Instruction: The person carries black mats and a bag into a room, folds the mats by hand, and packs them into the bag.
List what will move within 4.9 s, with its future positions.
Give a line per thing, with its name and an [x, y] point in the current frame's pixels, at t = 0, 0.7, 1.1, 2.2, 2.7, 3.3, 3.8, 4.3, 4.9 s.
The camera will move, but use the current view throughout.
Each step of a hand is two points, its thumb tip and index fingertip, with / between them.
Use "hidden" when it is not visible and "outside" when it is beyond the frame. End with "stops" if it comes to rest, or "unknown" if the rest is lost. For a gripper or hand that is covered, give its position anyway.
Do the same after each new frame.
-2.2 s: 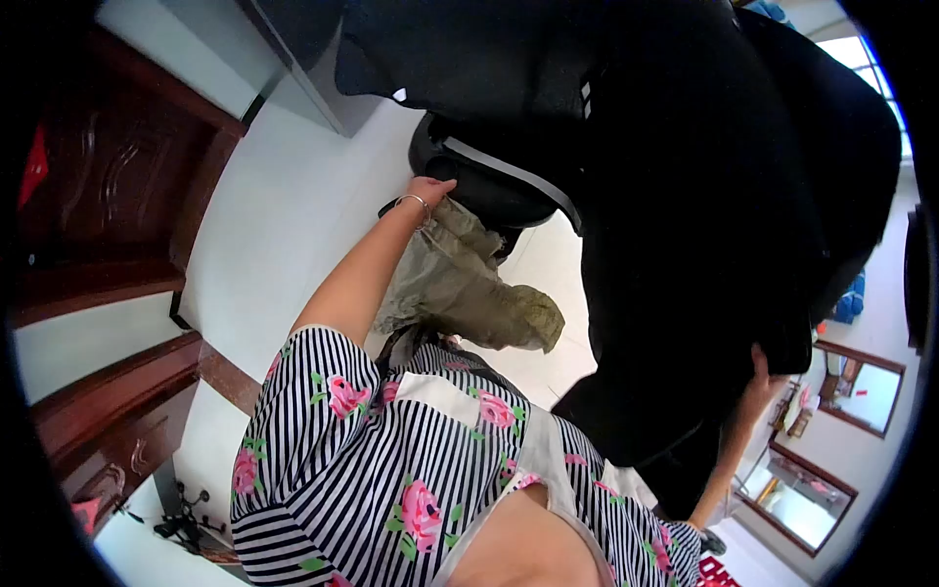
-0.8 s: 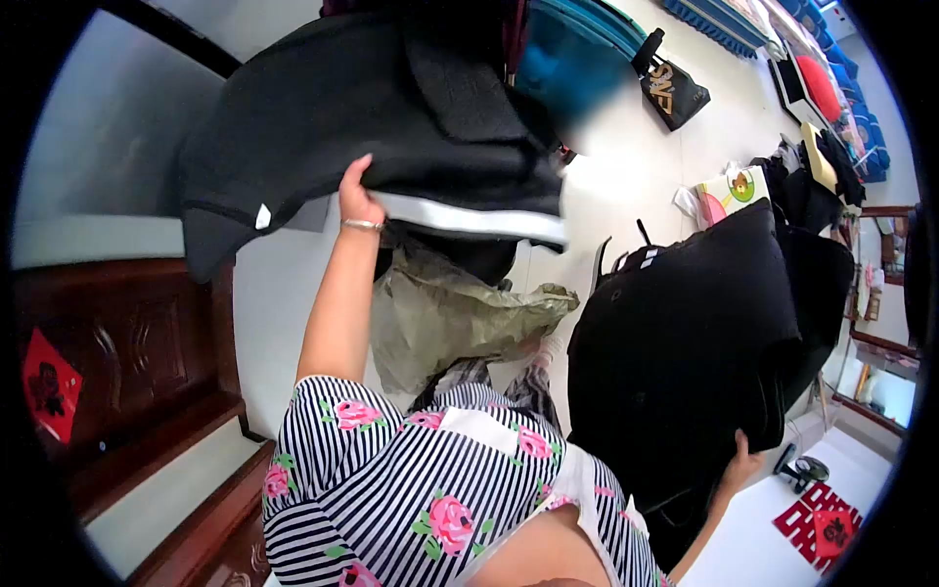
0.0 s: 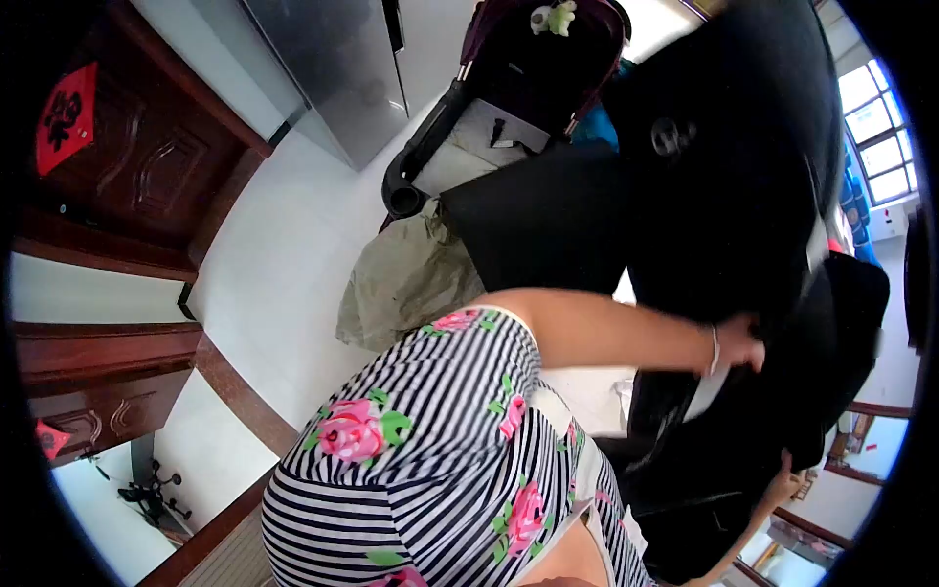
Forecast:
olive green plastic bag: [408, 279] [408, 279] [408, 279] [408, 279] [447, 271] [496, 201] [585, 153] [800, 232] [856, 392]
black car mat with colored stripes: [763, 426] [747, 395] [735, 376] [711, 340] [703, 337] [734, 366] [710, 411] [701, 456] [713, 514]
black car mat with white logo and tag: [704, 176] [673, 342] [672, 346] [641, 297] [689, 273] [830, 386] [797, 358] [786, 387] [792, 497]
left hand: [760, 364]/[765, 338] [658, 489]/[647, 481] [641, 477]/[630, 483] [621, 437]/[622, 425] [456, 236]/[461, 231] [527, 176]/[518, 182] [658, 97]/[659, 111] [837, 184]/[839, 196] [891, 336]/[897, 323]
right hand: [790, 449]/[788, 455] [657, 476]/[661, 473] [644, 478]/[646, 480] [610, 449]/[640, 438] [638, 443]/[659, 433] [643, 438]/[662, 434] [613, 423]/[620, 434] [629, 425]/[624, 437] [677, 509]/[664, 515]

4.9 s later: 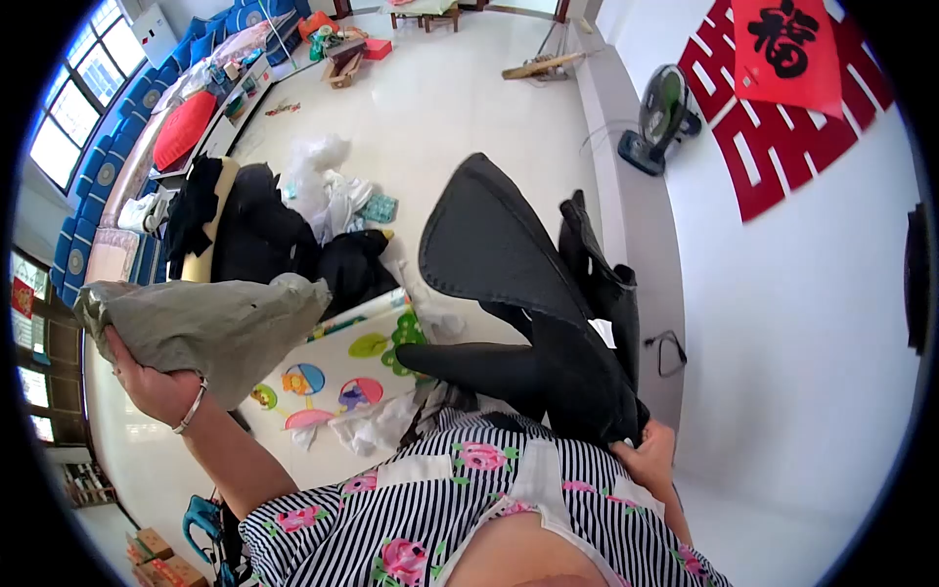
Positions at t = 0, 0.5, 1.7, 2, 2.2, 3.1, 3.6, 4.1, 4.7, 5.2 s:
olive green plastic bag: [227, 326] [341, 128] [416, 19] [422, 30] [433, 18] outside outside outside outside outside
black car mat with colored stripes: [602, 279] [600, 130] outside outside outside outside outside outside outside outside
black car mat with white logo and tag: [506, 279] [526, 119] outside outside outside outside outside outside outside outside
left hand: [123, 334]/[109, 318] [255, 86]/[252, 83] outside [476, 6]/[477, 6] [483, 0]/[484, 0] outside outside outside outside outside
right hand: [616, 444]/[631, 436] [625, 243]/[640, 244] outside outside outside outside outside outside outside outside

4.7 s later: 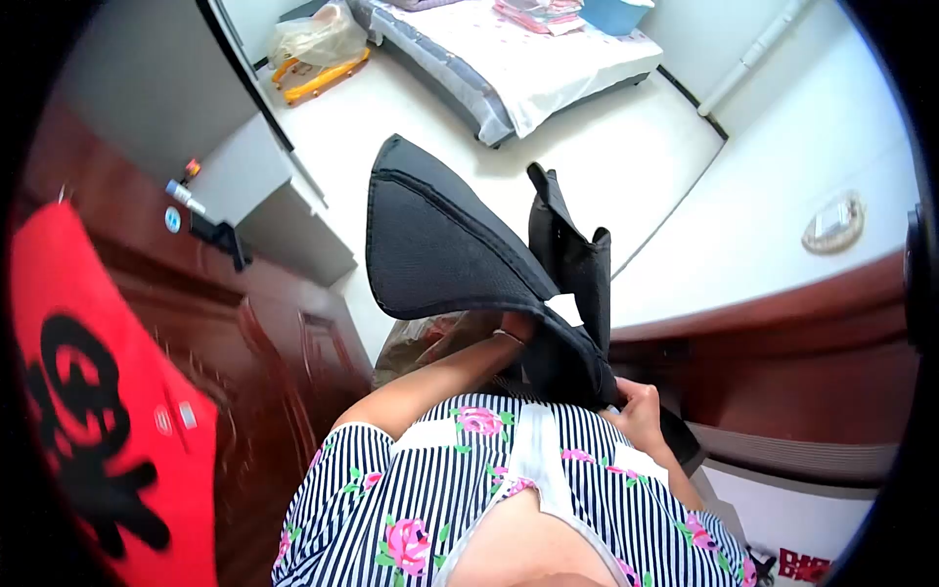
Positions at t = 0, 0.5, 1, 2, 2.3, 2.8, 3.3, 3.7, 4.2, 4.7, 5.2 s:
olive green plastic bag: [423, 338] [438, 269] [397, 109] outside stops
black car mat with colored stripes: [569, 257] [611, 216] [633, 210] [630, 269] [657, 298] [669, 119] [500, 43] [517, 100] [514, 93] [531, 107] [515, 123]
black car mat with white logo and tag: [448, 249] [515, 208] [568, 202] [540, 237] [564, 221] [524, 90] [329, 79] [354, 125] [362, 80] stops
left hand: [539, 309]/[541, 303] [535, 239]/[536, 236] [323, 6]/[319, 4] [577, 326]/[579, 350] [613, 324]/[617, 343] [616, 174]/[647, 193] [439, 92]/[479, 97] [391, 181]/[414, 187] [427, 103]/[397, 86] [375, 120]/[379, 118] [376, 105]/[374, 104]
right hand: [600, 411]/[600, 387] [602, 371]/[604, 353] [609, 339]/[611, 328] [595, 398]/[604, 384] [602, 406]/[609, 391] [577, 281]/[592, 250] [445, 149]/[462, 102] [574, 195]/[607, 168] [608, 175]/[622, 172] [624, 248]/[617, 236] [625, 121]/[624, 126]

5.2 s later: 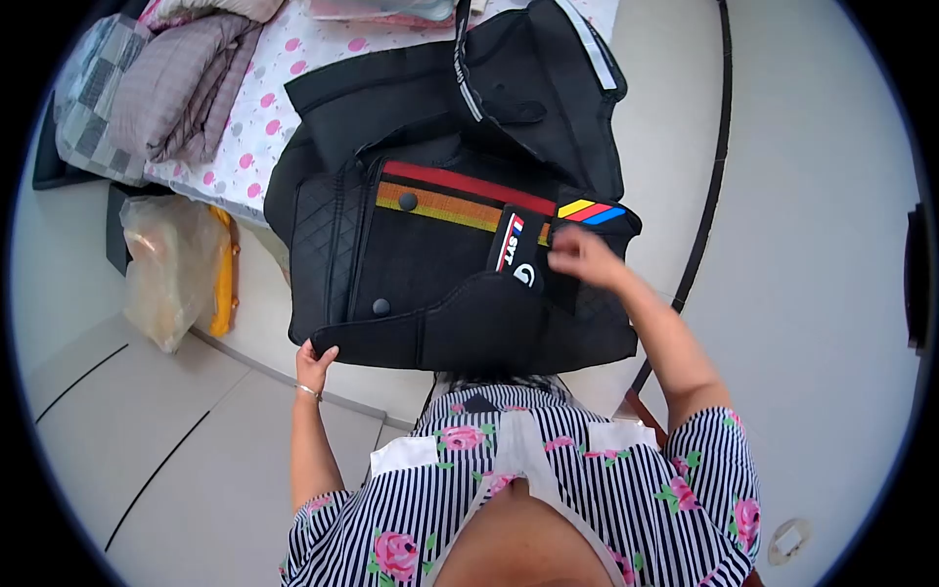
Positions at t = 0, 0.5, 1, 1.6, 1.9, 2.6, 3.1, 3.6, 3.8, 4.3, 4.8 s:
black car mat with colored stripes: [448, 264] [422, 265] [424, 280] [425, 270] [423, 270] [442, 264] [439, 262] [442, 261] [452, 257] [461, 254] [450, 253]
left hand: [337, 348]/[333, 340] [345, 395]/[339, 388] [343, 356]/[337, 352] [347, 234]/[334, 217] [363, 169]/[359, 183] [400, 235]/[423, 220] [398, 232]/[411, 216] [390, 205]/[394, 195] [400, 206]/[399, 195] [464, 289]/[448, 262] [458, 277]/[445, 268]
right hand: [552, 265]/[556, 247] [481, 217]/[463, 206] [473, 235]/[477, 203] [486, 332]/[471, 300] [487, 332]/[473, 302] [500, 256]/[503, 248] [503, 171]/[503, 168] [531, 248]/[524, 248] [533, 225]/[528, 223] [505, 191]/[518, 151] [511, 209]/[514, 175]

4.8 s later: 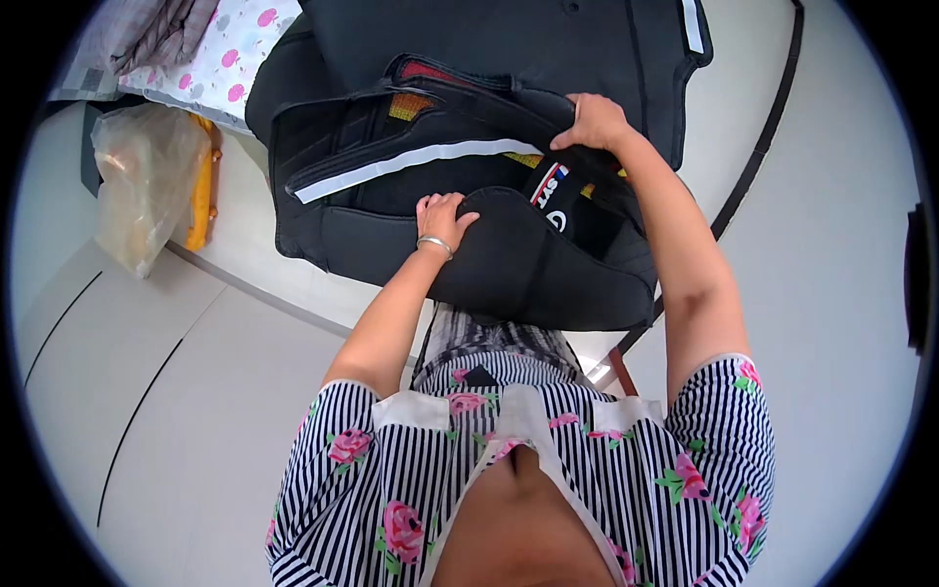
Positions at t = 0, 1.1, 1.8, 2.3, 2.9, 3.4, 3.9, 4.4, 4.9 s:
black car mat with colored stripes: [469, 183] [448, 200] [500, 100] [454, 102] [448, 180] [500, 157] [482, 169] [593, 118] [707, 209]
black quilted car mat with white strips: [499, 29] [499, 29] [499, 29] [499, 29] [499, 29] [499, 29] [499, 29] [440, 126] [506, 70]
left hand: [474, 213]/[460, 199] [439, 269]/[449, 262] [524, 184]/[527, 179] [478, 185]/[479, 186] [447, 256]/[451, 254] [488, 231]/[495, 226] [522, 194]/[516, 198] [377, 112]/[350, 118] [445, 101]/[436, 90]
right hand: [560, 145]/[568, 102] [576, 156]/[593, 121] [674, 46]/[687, 17] [561, 20]/outside [537, 112]/[545, 91] [569, 103]/[572, 84] [529, 238]/[544, 179] [648, 193]/[653, 185] [706, 279]/[707, 278]

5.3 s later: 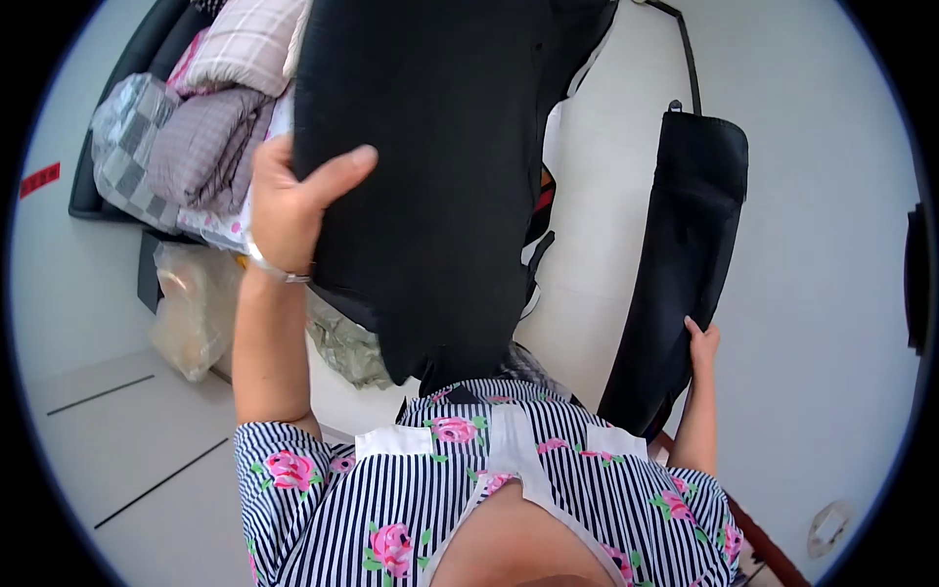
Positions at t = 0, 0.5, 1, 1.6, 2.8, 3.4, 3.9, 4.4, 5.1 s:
black car mat with colored stripes: [682, 264] [687, 270] [698, 261] [671, 250] [693, 212] [681, 256] [671, 255] [659, 224] [461, 197]
black quilted car mat with white strips: [425, 154] [282, 130] [406, 233] [420, 234] [456, 253] [404, 219] [395, 234] [395, 238] [374, 276]
left hand: [370, 154]/[368, 133] outside [443, 320]/[452, 301] [350, 270]/[324, 261] [374, 391]/[404, 368] [253, 254]/[238, 252] [426, 312]/[400, 335] [428, 316]/[421, 322] [399, 354]/[402, 359]
right hand: [689, 320]/[693, 320] [688, 317]/[692, 317] [701, 311]/[705, 310] [690, 333]/[694, 328] [696, 324]/[701, 325] [692, 317]/[698, 316] [691, 340]/[700, 339] [686, 316]/[696, 315] [556, 238]/[561, 214]

